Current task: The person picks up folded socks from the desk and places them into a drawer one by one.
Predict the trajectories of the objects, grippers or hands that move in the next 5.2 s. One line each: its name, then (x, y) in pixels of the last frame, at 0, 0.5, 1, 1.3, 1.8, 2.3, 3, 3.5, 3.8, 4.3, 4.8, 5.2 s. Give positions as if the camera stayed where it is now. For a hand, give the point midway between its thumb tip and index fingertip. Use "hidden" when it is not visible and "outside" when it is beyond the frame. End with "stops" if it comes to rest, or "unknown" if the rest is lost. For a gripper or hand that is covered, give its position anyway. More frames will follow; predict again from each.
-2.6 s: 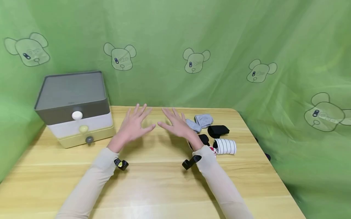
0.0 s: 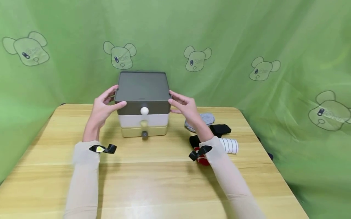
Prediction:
three-tier plastic drawer unit: (144, 103) (152, 102) stops
dark gray drawer with white knob: (144, 108) (153, 106) (153, 106) (153, 106) (153, 106) (153, 106) (153, 106) (153, 111) (152, 115) (154, 121) stops
left hand: (131, 94) (140, 92) (139, 91) (138, 91) (138, 91) (138, 91) (138, 91) (138, 91) (138, 91) (137, 91) (137, 90) (136, 88)
right hand: (179, 96) (187, 94) (190, 93) (172, 115) (164, 131) (163, 122) (160, 110) (160, 117) (160, 124) (161, 136) (162, 143) (183, 130)

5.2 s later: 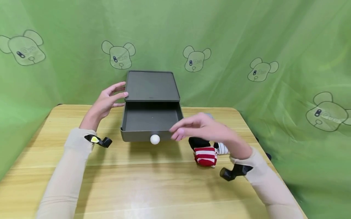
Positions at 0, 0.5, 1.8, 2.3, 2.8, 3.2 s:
folded light gray sock: (193, 126) (193, 126) (192, 127) (192, 127) (197, 106) (193, 91)
right hand: (184, 131) (202, 112) (197, 126) (198, 124) (204, 104) (202, 90)

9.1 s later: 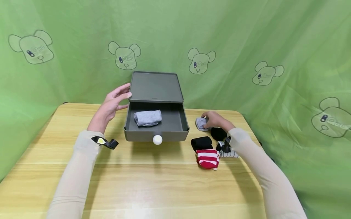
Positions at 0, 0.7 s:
folded light gray sock: (203, 123) (205, 103)
right hand: (210, 122) (213, 102)

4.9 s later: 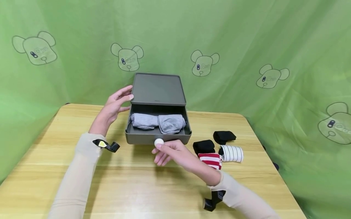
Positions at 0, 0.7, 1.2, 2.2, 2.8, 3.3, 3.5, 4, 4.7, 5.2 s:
dark gray drawer with white knob: (159, 127) (156, 121) (158, 113) (158, 110) stops
white drawer with yellow knob: hidden hidden (152, 124) (152, 124) (156, 123) (156, 122) (156, 125) (156, 131) (157, 138) (157, 139)
right hand: (163, 149) (160, 138) (164, 122) (167, 124) (165, 126) (164, 126) (164, 128) (164, 140) (164, 156) (165, 158)

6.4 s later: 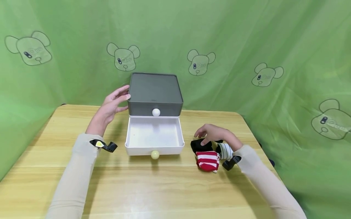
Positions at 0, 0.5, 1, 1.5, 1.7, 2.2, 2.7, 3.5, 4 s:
folded black sock: (201, 145) (201, 146) (200, 142) (199, 141) (199, 138) (189, 126) (157, 129) (142, 134) (142, 136)
right hand: (206, 140) (207, 146) (206, 141) (204, 138) (204, 134) (195, 122) (165, 125) (149, 131) (149, 132)

